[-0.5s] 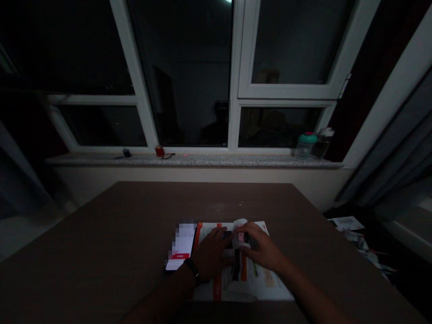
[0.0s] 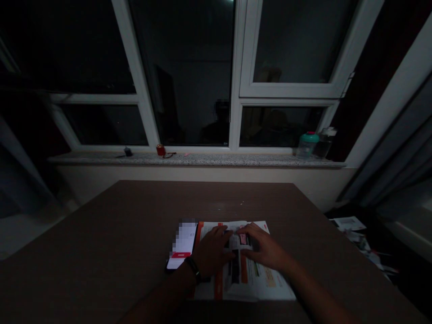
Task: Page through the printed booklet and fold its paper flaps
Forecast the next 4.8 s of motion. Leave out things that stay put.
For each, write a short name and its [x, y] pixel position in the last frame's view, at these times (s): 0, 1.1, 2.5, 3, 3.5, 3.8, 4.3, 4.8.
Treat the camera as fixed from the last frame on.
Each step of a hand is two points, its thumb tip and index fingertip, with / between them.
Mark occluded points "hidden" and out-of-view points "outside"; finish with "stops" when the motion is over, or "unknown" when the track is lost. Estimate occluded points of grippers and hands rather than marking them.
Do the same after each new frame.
small clear plastic tool with pink label: [243, 239] [243, 236] [241, 238] [241, 238] [241, 239] [241, 238] [249, 235] [255, 238]
left hand: [232, 256]/[234, 233] [232, 254]/[229, 233] [228, 264]/[231, 235] [232, 277]/[234, 237] [232, 278]/[234, 238] [232, 284]/[234, 239] [233, 288]/[234, 239] [232, 288]/[234, 239]
right hand: [245, 251]/[237, 235] [245, 251]/[237, 229] [244, 253]/[235, 232] [244, 253]/[235, 232] [244, 253]/[235, 232] [244, 253]/[235, 233] [246, 239]/[243, 233] [248, 239]/[252, 241]

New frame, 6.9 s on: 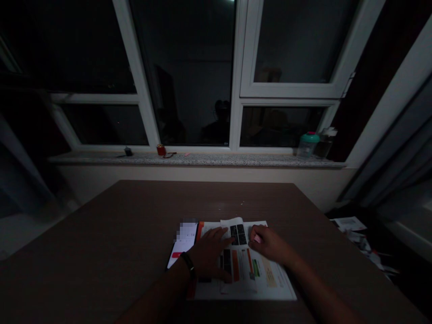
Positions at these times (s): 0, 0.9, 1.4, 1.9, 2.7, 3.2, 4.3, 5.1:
small clear plastic tool with pink label: [258, 238] [257, 242] [250, 232] [250, 234] [253, 244] [243, 244] [248, 244] [247, 251]
right hand: [253, 242]/[254, 243] [253, 251]/[252, 244] [251, 236]/[249, 233] [249, 237]/[249, 237] [252, 255]/[251, 245] [244, 251]/[240, 243] [251, 253]/[248, 242] [253, 257]/[253, 253]

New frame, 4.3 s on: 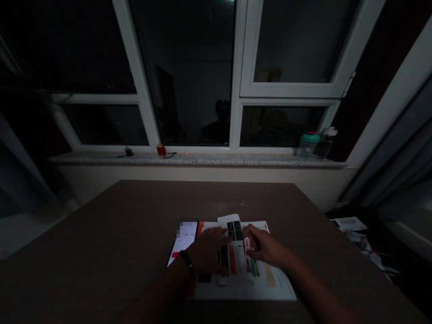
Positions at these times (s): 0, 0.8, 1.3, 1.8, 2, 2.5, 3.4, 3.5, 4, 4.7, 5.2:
folded printed paper sheet: [234, 249] [233, 250] [233, 249] [233, 249] [233, 250] [233, 250] [233, 250] [233, 249] [231, 247] [228, 241] [229, 237]
small clear plastic tool with pink label: [248, 244] [247, 251] [247, 251] [246, 247] [246, 243] [248, 249] [248, 247] [247, 241] stops
right hand: [250, 253]/[247, 241] [253, 257]/[253, 253] [253, 259]/[255, 254] [250, 255]/[253, 252] [249, 249]/[252, 248] [252, 258]/[257, 254] [251, 255]/[256, 252] [250, 248]/[254, 247] [248, 241]/[252, 241] [247, 238]/[250, 238] [246, 242]/[250, 243]

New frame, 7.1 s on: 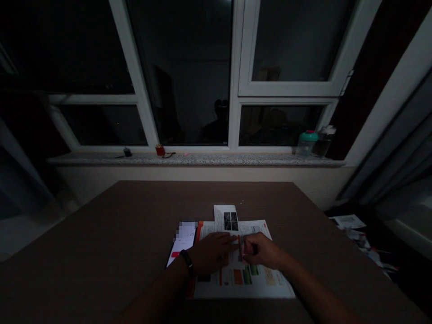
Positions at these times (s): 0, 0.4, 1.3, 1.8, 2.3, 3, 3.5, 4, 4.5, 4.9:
small clear plastic tool with pink label: [242, 248] [245, 243] [245, 241] [239, 247] [240, 241] [240, 239] [244, 235] [242, 247] [240, 243] [242, 239]
left hand: [225, 263]/[243, 247] [226, 260]/[239, 242] [228, 265]/[237, 253] [229, 264]/[239, 249] [230, 265]/[240, 249] [229, 265]/[240, 248] [233, 268]/[241, 254] [231, 266]/[238, 261] stops
right hand: [245, 260]/[253, 255] [247, 252]/[251, 251] [245, 246]/[251, 246] [243, 259]/[248, 257] [243, 249]/[246, 250] [244, 246]/[246, 247] [245, 239]/[247, 239] [247, 253]/[242, 252] [243, 243]/[241, 247] [243, 239]/[242, 244]

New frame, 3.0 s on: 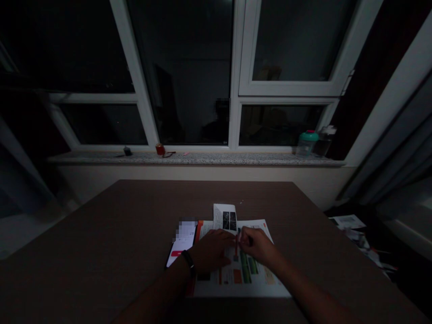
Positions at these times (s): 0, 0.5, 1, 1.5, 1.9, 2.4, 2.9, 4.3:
folded printed paper sheet: [225, 235] [226, 235] [225, 239] [225, 241] [226, 241] [225, 243] [225, 240] [222, 247]
small clear plastic tool with pink label: [240, 238] [244, 235] [242, 246] [240, 242] [241, 238] [241, 237] [246, 227] [240, 244]
left hand: [229, 265]/[240, 248] [232, 267]/[240, 254] [230, 265]/[237, 260] [230, 265]/[235, 261] [230, 266]/[236, 261] [230, 265]/[235, 261] [232, 269]/[242, 249] [232, 272]/[240, 257]
right hand: [243, 245]/[245, 246] [245, 238]/[247, 238] [247, 252]/[242, 252] [243, 242]/[240, 246] [242, 239]/[241, 243] [243, 238]/[243, 243] [247, 231]/[247, 229] [244, 250]/[244, 249]

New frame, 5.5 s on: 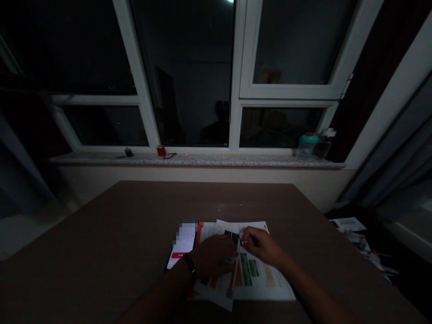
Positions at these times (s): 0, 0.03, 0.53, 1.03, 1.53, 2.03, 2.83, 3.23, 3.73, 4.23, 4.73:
folded printed paper sheet: [220, 263] [220, 265] [219, 271] [219, 271] [219, 271] [219, 271] [216, 280] [216, 280] [217, 280] [218, 276] [219, 272]
left hand: [234, 272]/[240, 259] [234, 272]/[239, 260] [234, 275]/[241, 261] [234, 276]/[240, 261] [233, 276]/[240, 259] [235, 271]/[243, 252] [235, 271]/[238, 257] [236, 273]/[237, 258] [234, 272]/[238, 258] [236, 276]/[244, 253] [236, 274]/[244, 252]
right hand: [245, 244]/[247, 245] [245, 244]/[248, 245] [243, 249]/[247, 251] [246, 245]/[246, 246] [245, 236]/[248, 239] [246, 236]/[249, 238] [244, 242]/[244, 246] [245, 249]/[244, 254] [245, 234]/[246, 238] [246, 239]/[248, 240] [246, 244]/[243, 246]

